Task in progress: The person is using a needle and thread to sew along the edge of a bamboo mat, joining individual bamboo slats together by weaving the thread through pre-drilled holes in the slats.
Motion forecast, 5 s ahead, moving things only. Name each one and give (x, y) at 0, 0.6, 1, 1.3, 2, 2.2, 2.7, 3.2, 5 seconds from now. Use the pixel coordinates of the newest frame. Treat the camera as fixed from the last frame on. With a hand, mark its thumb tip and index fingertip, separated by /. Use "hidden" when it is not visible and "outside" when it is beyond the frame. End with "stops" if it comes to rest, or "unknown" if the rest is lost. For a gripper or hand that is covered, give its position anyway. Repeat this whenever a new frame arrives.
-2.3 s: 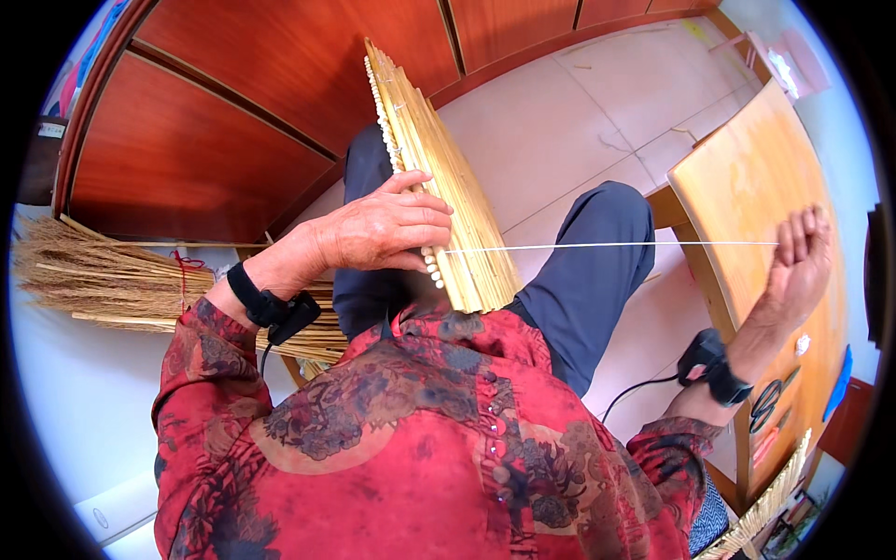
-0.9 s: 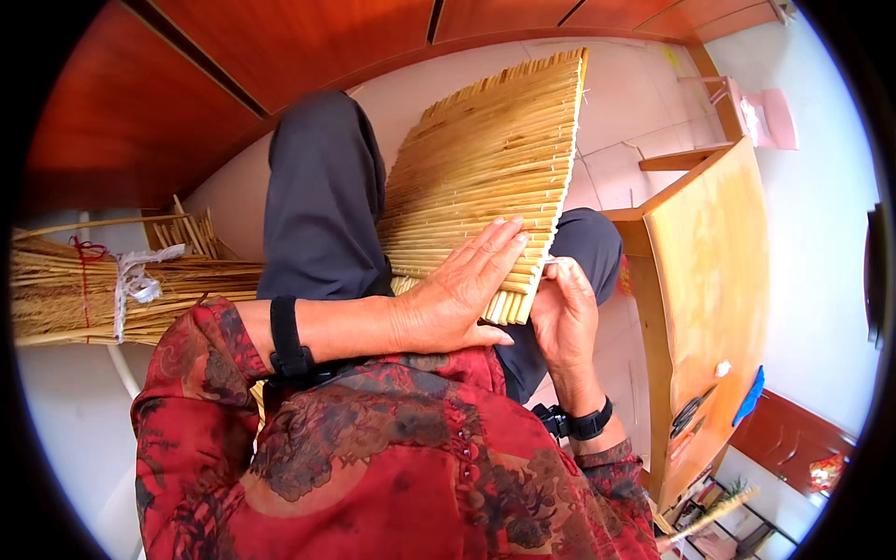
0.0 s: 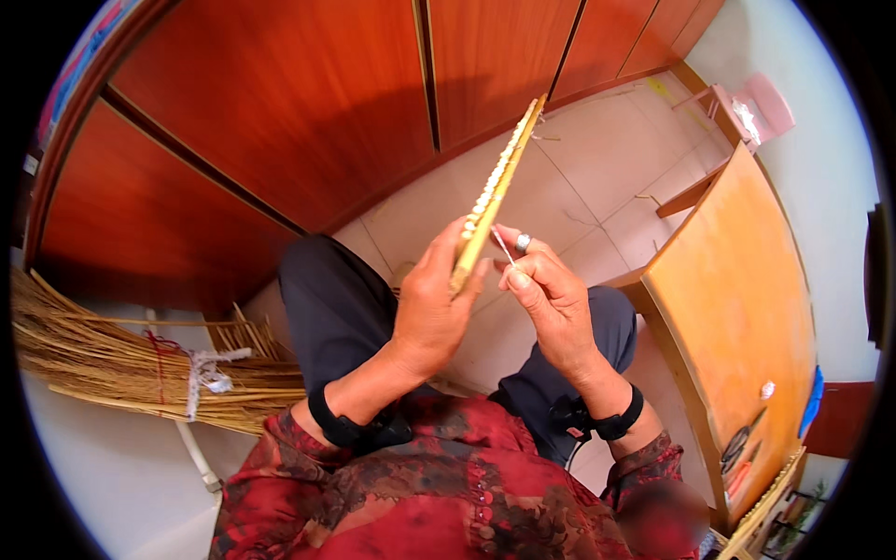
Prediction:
bamboo slat mat: (500, 182) (463, 184) (464, 189) (469, 203) (488, 202) (492, 205) (537, 235) (557, 245) hidden
needle with white thread: (504, 248) (442, 211) (442, 203) (511, 221) (608, 245) (629, 237) (677, 241) (689, 268) (507, 230)
left hand: (483, 268)/(467, 221) (401, 230)/(391, 209) (386, 217)/(379, 200) (344, 176)/(358, 166) (343, 189)/(363, 174) (355, 204)/(371, 179) (434, 236)/(432, 209) (469, 253)/(469, 228) unknown
right hand: (522, 268)/(511, 286) (492, 198)/(468, 229) (484, 207)/(460, 232) (568, 250)/(558, 260) (738, 308)/(733, 311) (769, 299)/(764, 300) (817, 315)/(816, 299) (812, 280)/(812, 257) (525, 257)/(512, 239)

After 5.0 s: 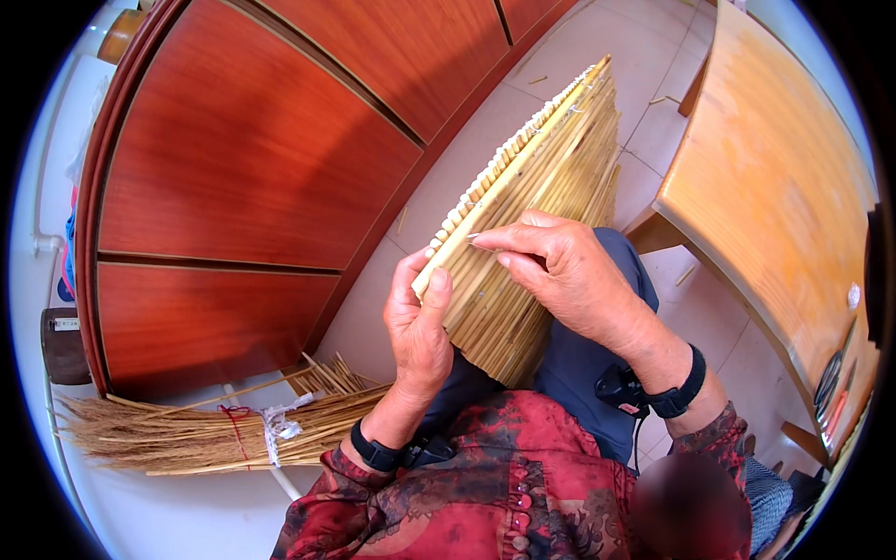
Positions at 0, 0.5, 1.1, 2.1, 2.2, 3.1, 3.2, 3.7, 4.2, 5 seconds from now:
bamboo slat mat: hidden (532, 193) (586, 240) (561, 289) (561, 290) (560, 286) (560, 287) hidden hidden (573, 277)
needle with white thread: (473, 237) (477, 240) (580, 306) (655, 370) (651, 369) (646, 371) (641, 369) (633, 368) (631, 365) (646, 350)
right hand: (502, 259)/(482, 245) (511, 259)/(489, 245) (586, 341)/(567, 320) (658, 380)/(643, 363) (656, 374)/(643, 361) (647, 377)/(641, 365) (646, 382)/(624, 360) (635, 382)/(615, 360) (633, 379)/(614, 361) (650, 371)/(641, 353)

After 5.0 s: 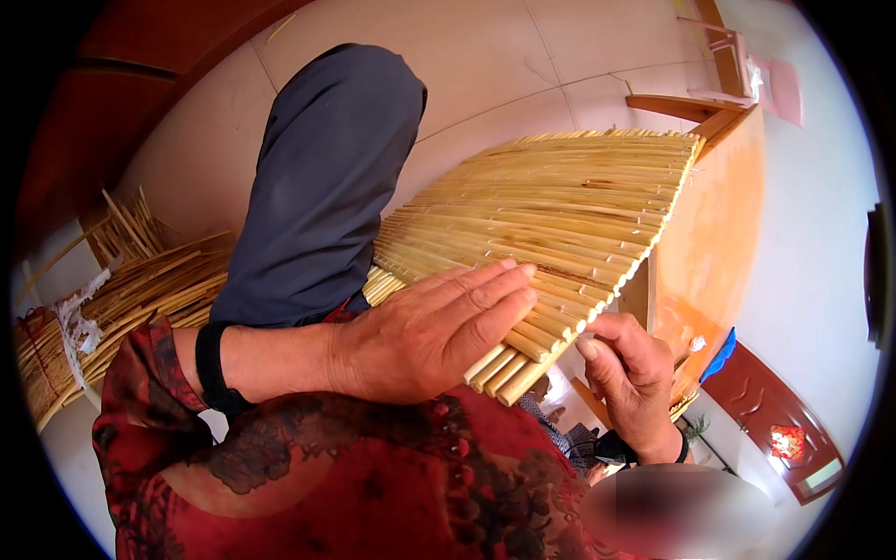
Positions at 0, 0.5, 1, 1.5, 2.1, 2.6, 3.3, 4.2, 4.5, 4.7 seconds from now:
bamboo slat mat: (546, 224) (546, 212) (546, 218) (544, 221) (538, 222) (548, 195) (552, 80) (290, 253) (306, 265) (315, 231)
needle with white thread: (581, 333) (571, 331) hidden hidden (577, 308) (590, 273) (697, 195) (394, 328) (498, 285) (581, 249)
left hand: (488, 349)/(525, 293) (482, 350)/(520, 288) (475, 346)/(523, 288) (484, 340)/(531, 286) (491, 336)/(531, 281) (486, 278)/(536, 212) (491, 111)/(641, 89) (340, 372)/(382, 352) (325, 379)/(364, 361) (318, 360)/(367, 342)
right hand: (578, 354)/(574, 333) (578, 341)/(571, 333) (570, 330)/(559, 320) (578, 301)/(565, 315) (579, 289)/(564, 310) (623, 252)/(593, 253) (725, 192)/(714, 171) (395, 348)/(400, 340) (537, 271)/(530, 255) (742, 197)/(720, 191)

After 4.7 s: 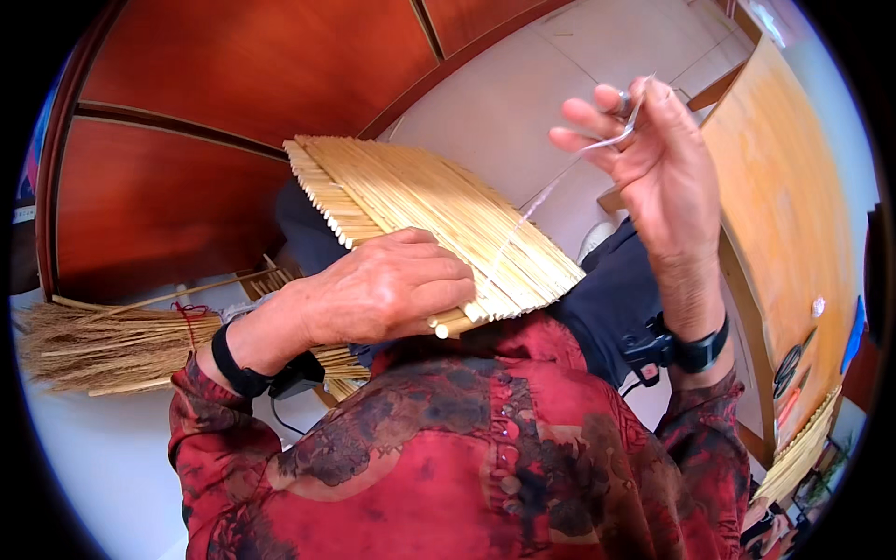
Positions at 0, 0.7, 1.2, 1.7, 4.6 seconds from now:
bamboo slat mat: (427, 217) (403, 209) (391, 195) (391, 202) (421, 229)
needle with white thread: (567, 168) (546, 207) (466, 254) (463, 268) (633, 233)
left hand: (436, 314)/(468, 290) (415, 271)/(444, 227) (404, 276)/(437, 247) (423, 329)/(442, 277) (401, 341)/(404, 278)
right hand: (655, 74)/(625, 80) (630, 108)/(610, 96) (473, 256)/(464, 242) (493, 236)/(500, 274) (720, 168)/(697, 161)

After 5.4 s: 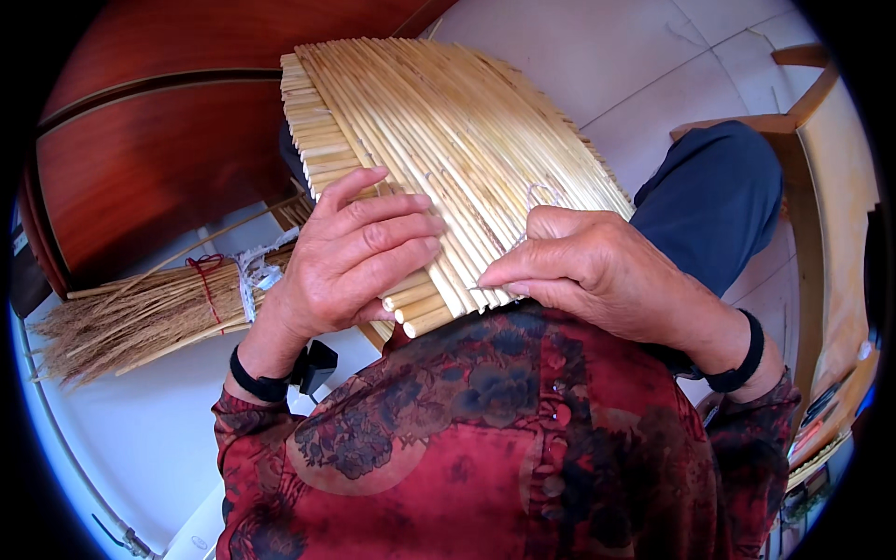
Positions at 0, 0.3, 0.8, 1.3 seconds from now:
bamboo slat mat: (448, 161) (450, 161) (433, 157) (406, 156)
left hand: (424, 321)/(426, 244) (425, 318)/(427, 243) (427, 319)/(435, 244) (436, 305)/(445, 246)
right hand: (518, 294)/(498, 282) (515, 295)/(497, 285) (534, 275)/(510, 276) (541, 293)/(524, 283)

